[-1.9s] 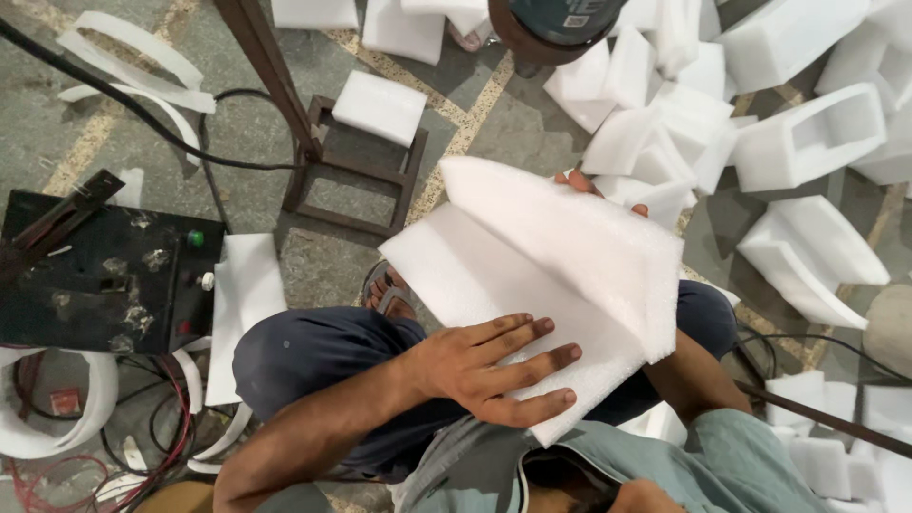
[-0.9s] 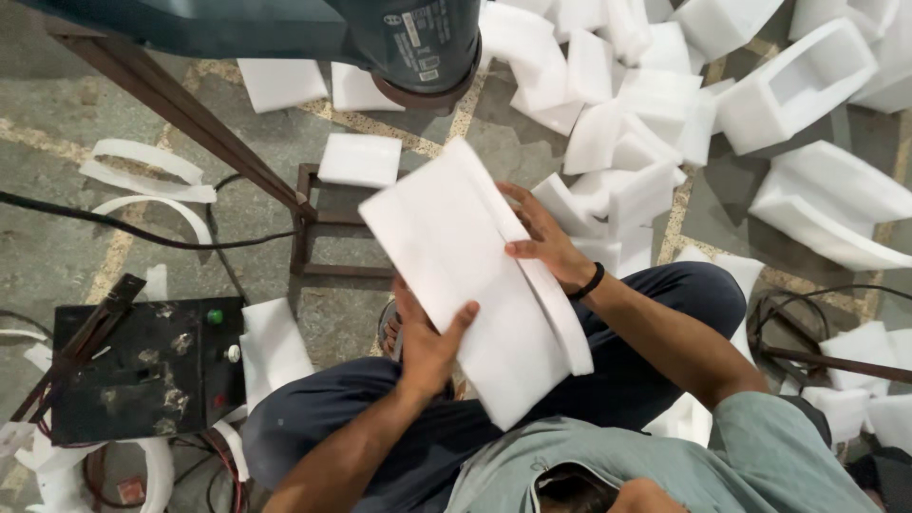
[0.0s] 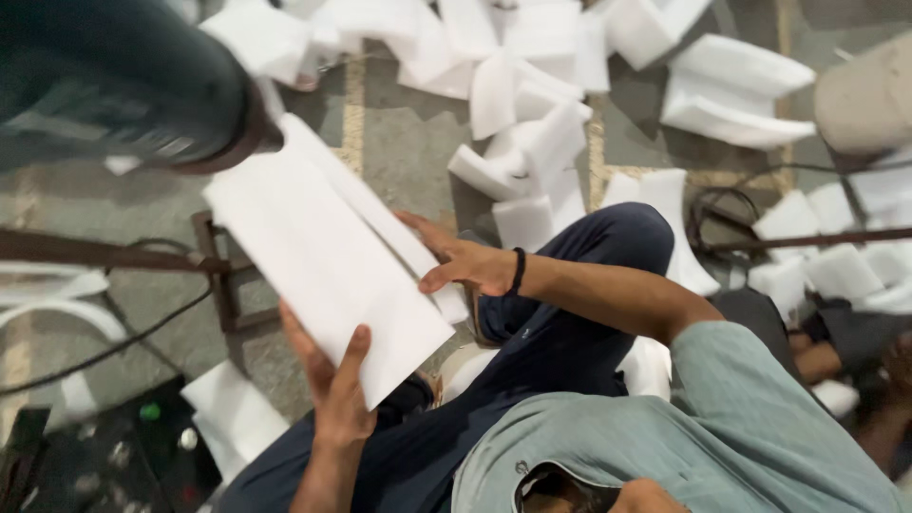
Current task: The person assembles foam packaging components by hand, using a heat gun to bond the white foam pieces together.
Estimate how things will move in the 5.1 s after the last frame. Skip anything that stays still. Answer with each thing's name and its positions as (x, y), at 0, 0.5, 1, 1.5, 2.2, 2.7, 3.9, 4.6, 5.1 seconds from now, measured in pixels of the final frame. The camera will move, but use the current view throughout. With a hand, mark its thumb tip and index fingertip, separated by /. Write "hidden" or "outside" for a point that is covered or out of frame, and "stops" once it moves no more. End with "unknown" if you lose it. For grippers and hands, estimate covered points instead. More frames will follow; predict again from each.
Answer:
white foam panel assembly: (335, 256) (351, 255) (325, 243) (320, 240) (270, 201) (253, 195) (330, 250) (343, 256) (377, 291)
left hand: (374, 328)/(289, 295) (383, 323)/(299, 288) (369, 323)/(271, 287) (373, 318)/(261, 294) (265, 218)/(175, 179) (288, 240)/(169, 211) (297, 234)/(195, 207) (316, 240)/(189, 207) (351, 267)/(268, 233)
right hand: (421, 286)/(390, 214) (437, 283)/(405, 208) (413, 278)/(397, 209) (404, 274)/(393, 209) (329, 130)/(291, 125) (331, 166)/(306, 132) (336, 176)/(313, 143) (346, 169)/(323, 153) (410, 254)/(401, 220)

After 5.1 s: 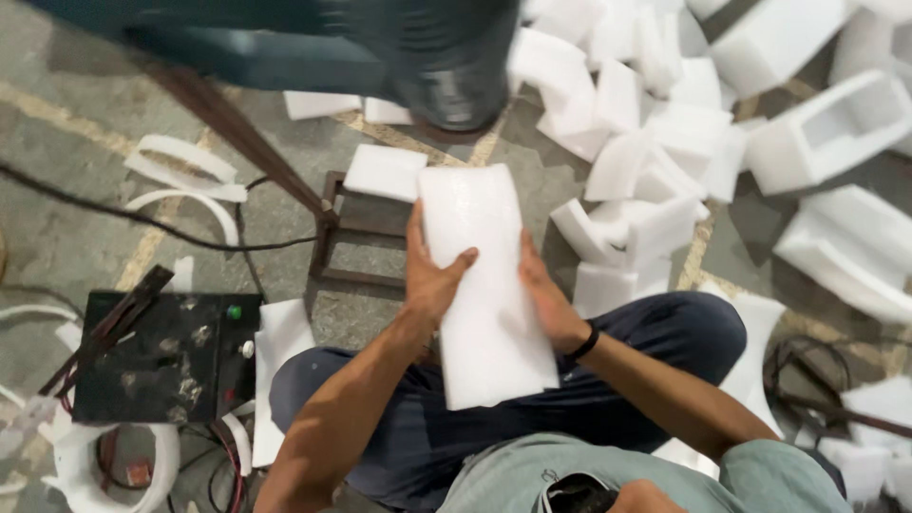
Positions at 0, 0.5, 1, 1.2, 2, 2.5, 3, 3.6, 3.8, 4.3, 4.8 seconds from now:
white foam panel assembly: (484, 285) (473, 314) (475, 306) (495, 279) (491, 323) (549, 329) (562, 299) (591, 239) (597, 259) (590, 334) (567, 315)
curved white foam side piece: hidden (827, 425) (724, 386) (719, 383) (650, 295) (571, 259) (545, 192) (569, 178) (576, 200) (532, 304) (521, 308)
left hand: (474, 255)/(416, 201) (470, 308)/(460, 280) (449, 340)/(444, 298) (460, 310)/(452, 267) (493, 322)/(500, 254) (476, 307)/(498, 268) (468, 268)/(463, 225) (447, 255)/(447, 234) (455, 276)/(450, 268) (457, 283)/(473, 259) (539, 251)/(506, 193)
right hand: (528, 263)/(525, 232) (669, 434)/(644, 369) (678, 372)/(760, 367) (697, 389)/(739, 373) (580, 265)/(580, 244) (554, 226)/(552, 198) (657, 267)/(639, 190) (677, 208)/(725, 118) (693, 218)/(695, 137) (648, 246)/(614, 168) (570, 218)/(581, 202)

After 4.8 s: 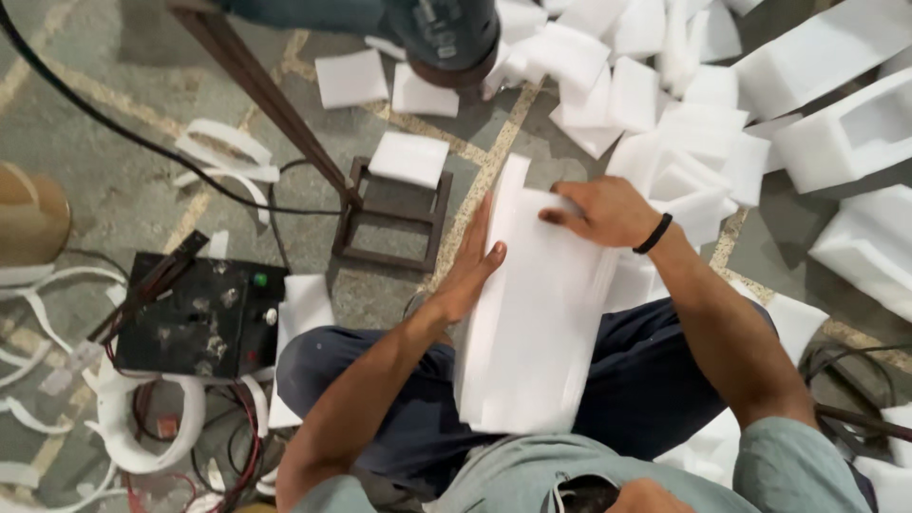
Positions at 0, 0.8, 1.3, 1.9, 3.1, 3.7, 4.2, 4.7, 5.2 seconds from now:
white foam panel assembly: (542, 311) (565, 271) (574, 276) (551, 281) (555, 253) (594, 223) (535, 208) (489, 271) (494, 287)
curved white foam side piece: (484, 292) (505, 286) (508, 296) (489, 305) (505, 288) (551, 192) (510, 147) (547, 238) (549, 253)
left hand: (508, 243)/(486, 192) (527, 248)/(490, 196) (518, 222)/(477, 173) (500, 223)/(467, 180) (480, 185)/(464, 149) (499, 232)/(483, 200) (462, 241)/(426, 200) (439, 233)/(448, 160) (459, 207)/(460, 157)
right hand: (546, 217)/(560, 204) (548, 168)/(562, 170) (534, 161)/(549, 160) (522, 176)/(537, 168) (516, 142)/(538, 136) (664, 111)/(665, 126) (635, 156)/(665, 155) (508, 231)/(488, 145) (499, 166)/(480, 147)

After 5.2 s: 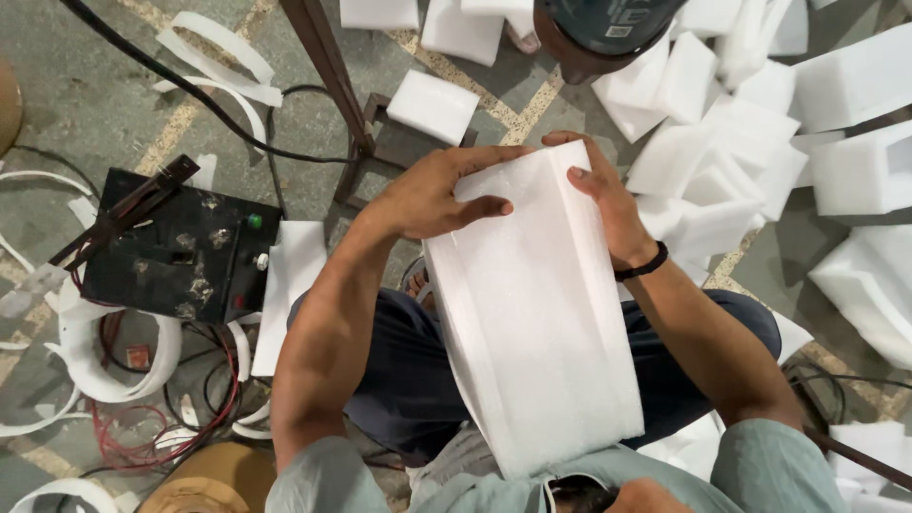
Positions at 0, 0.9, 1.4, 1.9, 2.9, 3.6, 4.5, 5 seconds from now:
white foam panel assembly: (530, 306) (544, 301) (545, 306) (540, 284) (505, 309) (505, 270) (521, 147) (511, 241)
curved white foam side piece: (601, 285) (615, 286) (613, 293) (610, 266) (566, 288) (442, 296) (453, 163) (452, 257)
left hand: (514, 210)/(525, 149) (525, 208)/(552, 153) (530, 208)/(556, 158) (517, 167)/(539, 121) (484, 199)/(490, 163) (472, 254)/(406, 194) (477, 105)/(436, 32) (482, 213)/(424, 150)
right hand: (571, 173)/(548, 140) (584, 170)/(570, 136) (579, 167)/(564, 130) (600, 100)/(559, 92) (539, 173)/(519, 170) (534, 208)/(534, 179) (631, 25)/outside (576, 150)/(538, 149)

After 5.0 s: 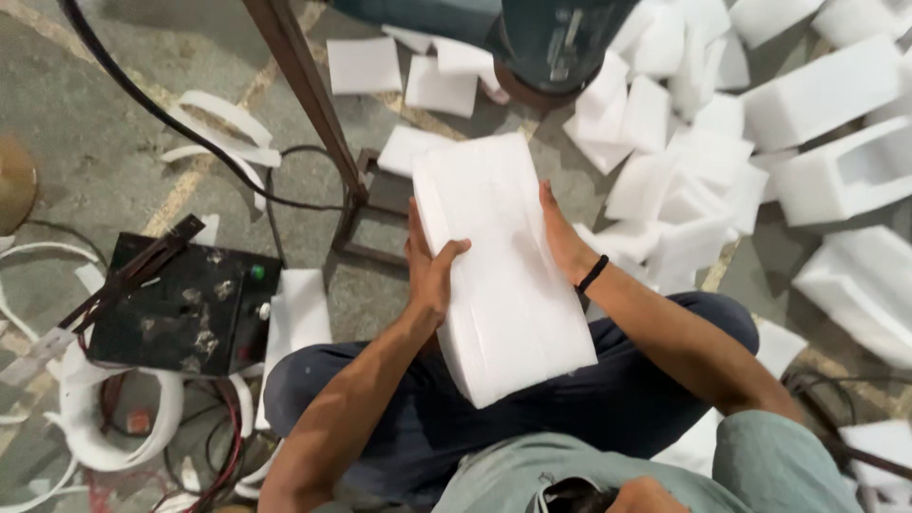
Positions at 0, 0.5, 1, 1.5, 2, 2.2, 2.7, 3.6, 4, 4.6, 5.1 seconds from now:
white foam panel assembly: (499, 271) (501, 278) (516, 274) (523, 253) (527, 244) (531, 245) (535, 249) (516, 255) (560, 221) (593, 172) (569, 226)
curved white foam side piece: (445, 292) (445, 272) (453, 256) (466, 224) (467, 220) (473, 222) (475, 226) (466, 239) (486, 215) (510, 189) (518, 230)
left hand: (467, 247)/(409, 196) (434, 250)/(414, 210) (462, 333)/(472, 296) (463, 254)/(433, 230) (486, 265)/(479, 244) (494, 262)/(475, 235) (488, 233)/(495, 233) (466, 215)/(465, 208) (485, 176)/(518, 174) (501, 121)/(544, 110) (512, 204)/(494, 170)
right hand: (546, 181)/(514, 184) (603, 201)/(541, 212) (591, 226)/(549, 228) (583, 263)/(550, 249) (598, 257)/(564, 244) (597, 254)/(563, 242) (595, 221)/(556, 218) (559, 248)/(529, 249) (640, 215)/(609, 209) (680, 163)/(637, 140) (616, 243)/(612, 189)

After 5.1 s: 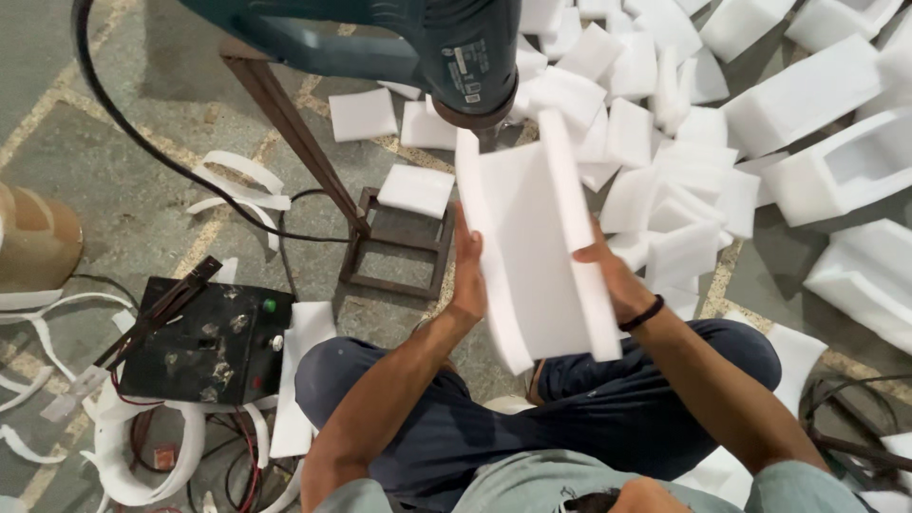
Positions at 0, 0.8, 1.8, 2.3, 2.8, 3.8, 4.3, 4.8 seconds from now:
white foam panel assembly: (534, 249) (595, 248) (687, 354) (571, 269) (589, 250) (794, 211) (849, 287) hidden
curved white foam side piece: (487, 256) (528, 263) hidden hidden hidden hidden hidden hidden
left hand: (476, 232)/(462, 204) (507, 259)/(518, 223) (534, 299)/(507, 243) (469, 253)/(444, 226) (501, 282)/(456, 231) (508, 353)/(514, 284) (539, 386)/(553, 344) outside/(536, 497)
right hand: (577, 261)/(573, 212) (620, 299)/(633, 273) (669, 246)/(640, 236) (794, 333)/(728, 288) (740, 314)/(740, 301) (837, 257)/(884, 250) (781, 325)/(833, 325) (709, 432)/(741, 408)

